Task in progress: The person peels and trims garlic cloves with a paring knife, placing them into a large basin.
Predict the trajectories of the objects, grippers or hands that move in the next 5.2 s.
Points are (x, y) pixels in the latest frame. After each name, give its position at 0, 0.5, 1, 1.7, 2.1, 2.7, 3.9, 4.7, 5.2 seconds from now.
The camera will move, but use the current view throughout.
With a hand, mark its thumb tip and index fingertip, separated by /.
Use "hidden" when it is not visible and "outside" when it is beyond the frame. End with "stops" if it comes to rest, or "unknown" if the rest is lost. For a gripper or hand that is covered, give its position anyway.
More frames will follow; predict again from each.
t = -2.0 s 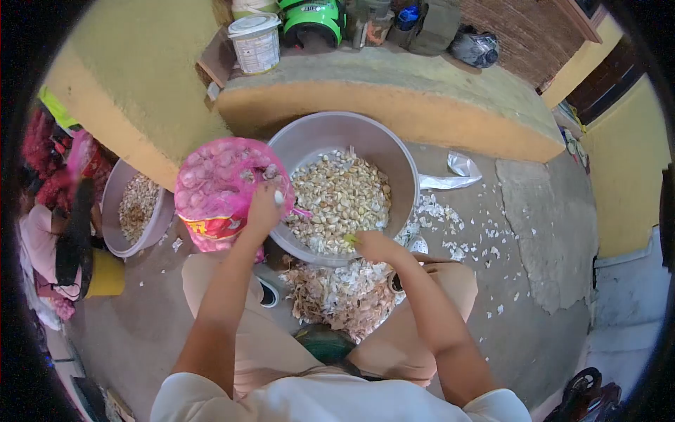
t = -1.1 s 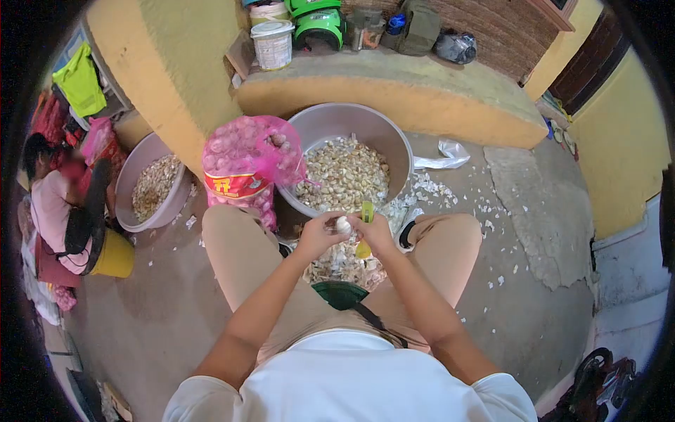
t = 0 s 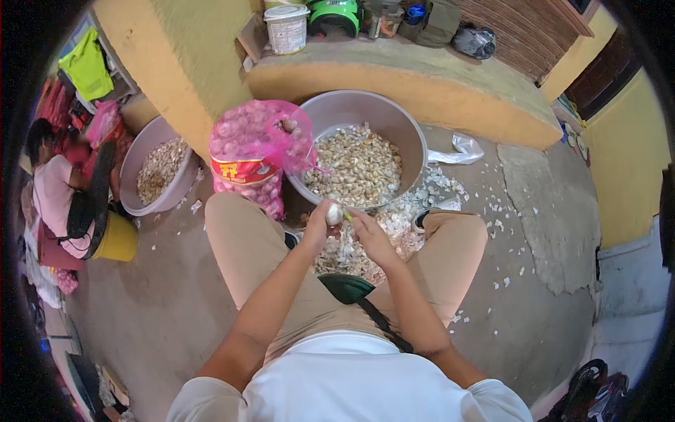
paring knife with yellow-green handle: (348, 217) (347, 219) (346, 217) (347, 215) (346, 215) (345, 213) (363, 212) (353, 209) (347, 216)
left hand: (325, 200)/(339, 206) (332, 198)/(344, 207) (331, 201)/(336, 200) (336, 203)/(336, 201) (338, 203)/(344, 213) (334, 198)/(342, 208) (339, 201)/(348, 212) (327, 194)/(341, 198) (332, 197)/(341, 203)
right hand: (352, 221)/(348, 211) (349, 226)/(347, 208) (344, 224)/(345, 209) (346, 221)/(347, 209) (348, 221)/(346, 207) (345, 220)/(344, 203) (348, 211)/(350, 226) (353, 215)/(353, 209) (348, 223)/(345, 204)

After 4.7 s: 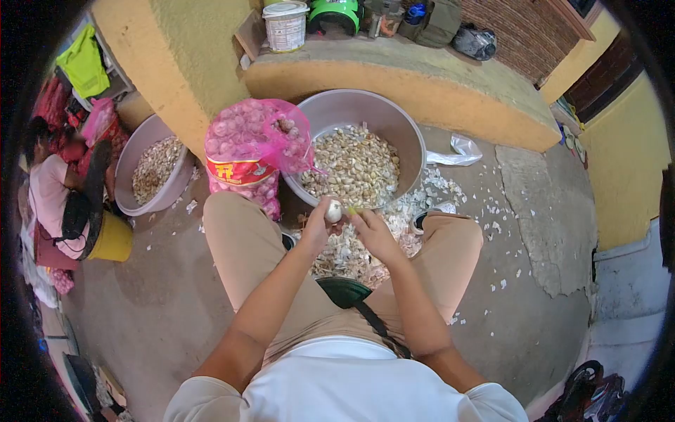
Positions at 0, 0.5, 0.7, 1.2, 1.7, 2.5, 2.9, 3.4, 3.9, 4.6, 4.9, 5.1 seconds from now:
white garlic bulb: (333, 212) (333, 216) (332, 217) (331, 218) (331, 220) (331, 216) (332, 217) (332, 218) (334, 217) (339, 221) stops
paring knife with yellow-green handle: (352, 213) (346, 222) (345, 223) (345, 226) (342, 227) (355, 217) (345, 225) (346, 223) (357, 225) stops
left hand: (325, 198)/(340, 202) (330, 201)/(340, 207) (330, 201)/(340, 207) (329, 202)/(338, 209) (332, 204)/(338, 215) (328, 202)/(338, 211) (330, 204)/(338, 211) (331, 203)/(340, 211) (332, 204)/(342, 210) (340, 206)/(345, 214) (341, 207)/(346, 216) (340, 209)/(347, 219)
right hand: (352, 220)/(351, 214) (346, 229)/(344, 209) (344, 231)/(342, 212) (344, 235)/(341, 213) (345, 235)/(340, 215) (353, 226)/(353, 204) (344, 235)/(341, 210) (344, 232)/(341, 210) (358, 221)/(354, 221) (347, 225)/(357, 223) stops

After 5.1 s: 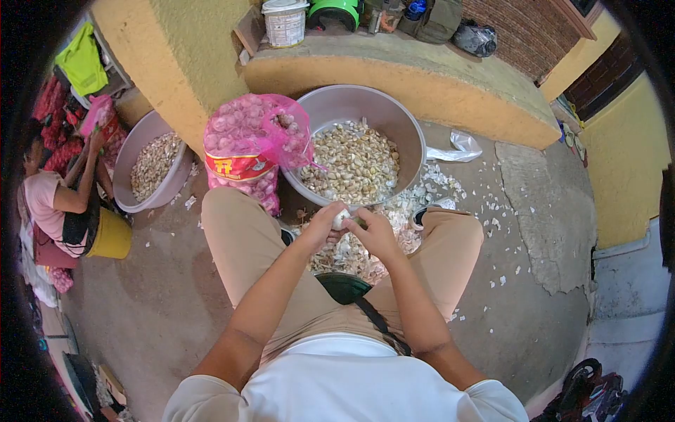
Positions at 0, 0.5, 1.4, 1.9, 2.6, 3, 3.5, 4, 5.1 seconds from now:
white garlic bulb: (341, 219) (332, 214) (340, 213) (342, 215) (342, 216) (343, 215) (330, 207) (337, 207) (342, 208)
paring knife with yellow-green handle: (358, 220) (349, 232) (357, 218) (360, 219) (360, 219) (360, 220) (352, 227) (355, 215) (358, 216)
left hand: (340, 204)/(347, 214) (330, 198)/(336, 209) (337, 201)/(347, 207) (338, 201)/(347, 207) (338, 200)/(346, 206) (339, 203)/(347, 207) (321, 195)/(335, 204) (329, 198)/(341, 198) (335, 203)/(344, 197)
right hand: (347, 223)/(354, 219) (337, 236)/(345, 228) (347, 220)/(357, 220) (348, 219)/(357, 221) (348, 219)/(355, 221) (348, 220)/(355, 221) (345, 230)/(353, 222) (347, 219)/(351, 223) (346, 216)/(359, 222)

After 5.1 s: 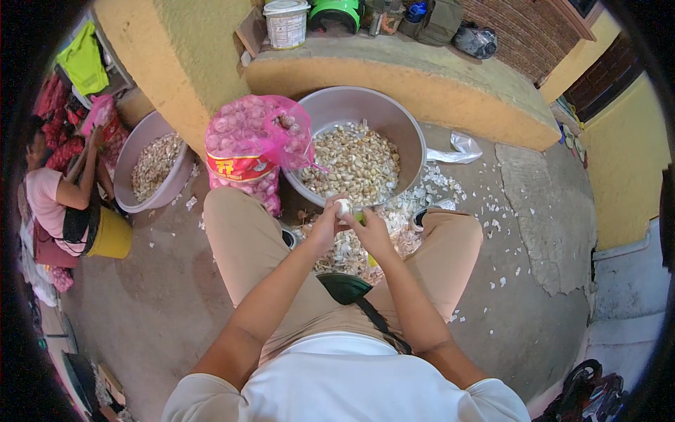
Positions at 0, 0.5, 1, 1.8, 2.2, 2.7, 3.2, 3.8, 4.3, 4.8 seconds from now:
paring knife with yellow-green handle: (359, 216) (360, 215) (360, 216) (354, 220) (359, 215) (361, 217) (362, 219) (346, 228) (355, 219) (356, 215)
left hand: (336, 203)/(345, 198) (341, 206)/(346, 197) (341, 205)/(343, 197) (329, 199)/(337, 194) (338, 203)/(343, 198) (341, 206)/(346, 201) (340, 207)/(347, 205) (324, 194)/(334, 193) (331, 201)/(344, 198) (331, 200)/(346, 196)
right hand: (347, 216)/(360, 222) (350, 214)/(357, 219) (350, 214)/(360, 220) (343, 220)/(354, 226) (348, 214)/(358, 221) (352, 213)/(361, 222) (350, 217)/(361, 224) (337, 230)/(345, 229) (344, 220)/(352, 224) (346, 217)/(355, 222)

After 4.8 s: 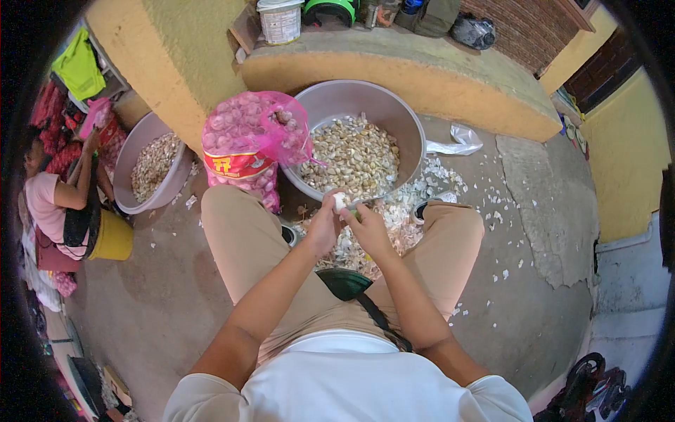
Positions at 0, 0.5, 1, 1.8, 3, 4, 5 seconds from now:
paring knife with yellow-green handle: (353, 210) (353, 210) (355, 211) (354, 211) (356, 212) (347, 226) (365, 212)
left hand: (328, 195)/(344, 191) (329, 197)/(343, 191) (330, 195)/(339, 189) (330, 196)/(339, 190) (331, 197)/(338, 192) (320, 195)/(333, 192) (347, 201)/(351, 194)
right hand: (343, 212)/(353, 217) (344, 211)/(352, 214) (344, 209)/(353, 215) (343, 208)/(353, 218) (345, 211)/(348, 220) (338, 226)/(347, 222) (355, 213)/(366, 216)

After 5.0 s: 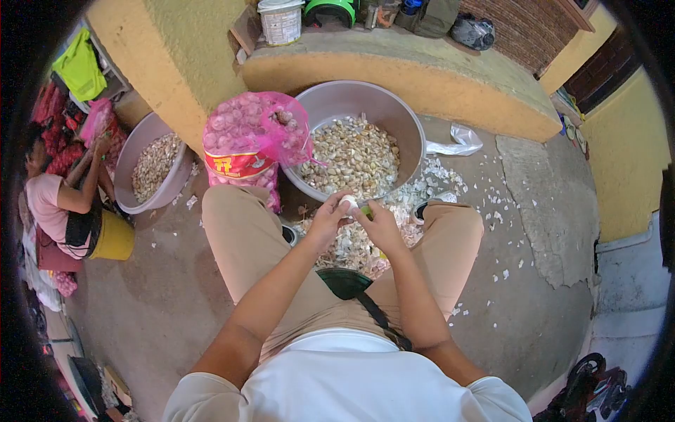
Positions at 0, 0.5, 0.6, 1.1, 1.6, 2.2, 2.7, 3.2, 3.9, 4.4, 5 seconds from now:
left hand: (347, 201)/(351, 193) (347, 202)/(351, 192) (347, 202)/(350, 193) (346, 201)/(346, 192) (339, 196)/(340, 189) (351, 208)/(347, 193) (354, 211)/(348, 194) (356, 218)/(351, 195) (349, 211)/(339, 189) (352, 215)/(343, 196) (355, 215)/(343, 196)

